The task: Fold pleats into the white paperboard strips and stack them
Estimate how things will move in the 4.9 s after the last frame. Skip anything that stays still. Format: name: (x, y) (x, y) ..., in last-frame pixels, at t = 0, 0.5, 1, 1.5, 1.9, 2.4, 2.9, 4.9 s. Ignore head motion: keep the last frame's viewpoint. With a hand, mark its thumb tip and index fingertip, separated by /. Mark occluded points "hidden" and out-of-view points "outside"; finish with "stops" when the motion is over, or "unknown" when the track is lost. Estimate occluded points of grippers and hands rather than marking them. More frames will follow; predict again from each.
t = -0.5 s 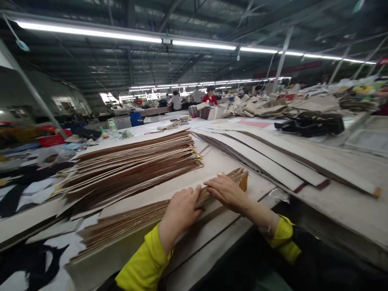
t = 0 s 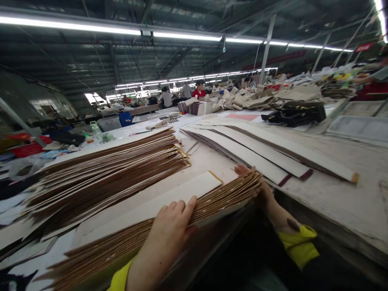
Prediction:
bundle of white paperboard strips: (176, 226) (179, 220) (173, 227) (180, 217) (176, 224) (173, 229) (176, 228) hidden
left hand: (193, 225)/(195, 199) (196, 226)/(196, 197) (197, 226)/(197, 197) (200, 216)/(196, 200) (129, 264)/(120, 237) outside/(91, 261) outside/(57, 271) unknown
right hand: (253, 169)/(237, 168) (263, 167)/(244, 165) (239, 175)/(222, 179) (205, 201)/(199, 194) (207, 212)/(200, 196) (181, 230)/(170, 222) (180, 234)/(165, 216) unknown

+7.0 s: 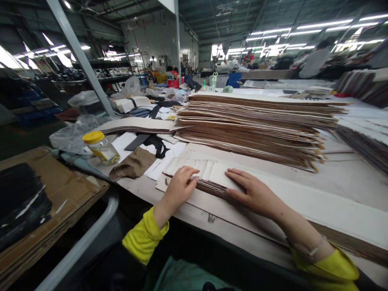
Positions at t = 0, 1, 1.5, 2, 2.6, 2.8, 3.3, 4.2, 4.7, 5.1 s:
bundle of white paperboard strips: (276, 198) (275, 195) (273, 194) (270, 191) (268, 191) (268, 193) (270, 193) (274, 195) (277, 194) (272, 193)
left hand: (195, 179)/(200, 175) (210, 180)/(206, 177) (204, 184)/(208, 178) (202, 186)/(205, 179) (178, 181)/(180, 176) (177, 180)/(180, 176) (178, 179)/(181, 177) (185, 170)/(182, 156) (184, 164)/(182, 156) (184, 176)/(189, 175)
right hand: (229, 189)/(225, 173) (232, 187)/(222, 173) (238, 190)/(227, 178) (227, 195)/(224, 177) unknown

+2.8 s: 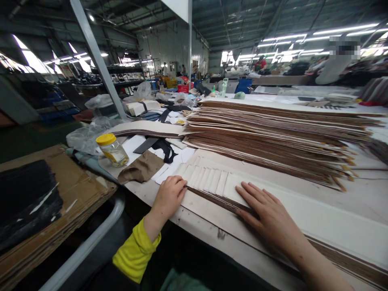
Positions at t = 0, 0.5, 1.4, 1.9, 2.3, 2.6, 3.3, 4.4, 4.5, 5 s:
bundle of white paperboard strips: (288, 212) (290, 212) (296, 216) (299, 215) (293, 213) (292, 212) (291, 210) (297, 215) (299, 216) (301, 216)
left hand: (185, 188)/(188, 184) (186, 188)/(190, 185) (194, 178)/(191, 164) (193, 172)/(191, 163) (193, 185)/(197, 184) (195, 186)/(199, 183) (192, 185)/(197, 183) (191, 179)/(186, 183) (193, 182)/(186, 185) (194, 179)/(187, 181)
right hand: (238, 210)/(236, 188) (239, 210)/(236, 188) (239, 209)/(236, 187) (251, 206)/(237, 187) (257, 207)/(236, 190) (263, 207)/(241, 189) (257, 208)/(236, 192) (247, 210)/(240, 193) stops

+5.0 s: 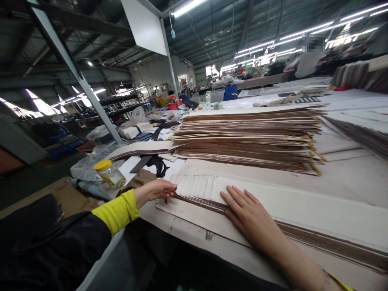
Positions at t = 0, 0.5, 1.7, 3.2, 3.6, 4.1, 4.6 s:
bundle of white paperboard strips: (272, 205) (272, 205) (273, 206) (266, 206) (259, 204) (256, 205) (255, 206)
left hand: (180, 187)/(175, 191) (179, 191)/(174, 192) (194, 185)/(187, 187) (169, 170)/(168, 171) (168, 184)/(168, 184) (170, 182)/(172, 181) (172, 180)/(171, 182)

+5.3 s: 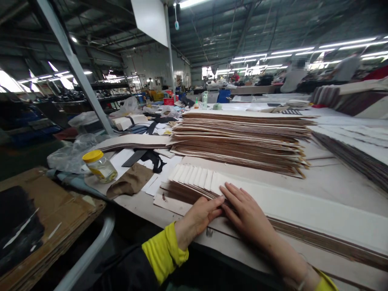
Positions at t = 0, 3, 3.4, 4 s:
bundle of white paperboard strips: (270, 207) hidden outside outside
left hand: (224, 198)/(227, 192) outside outside outside

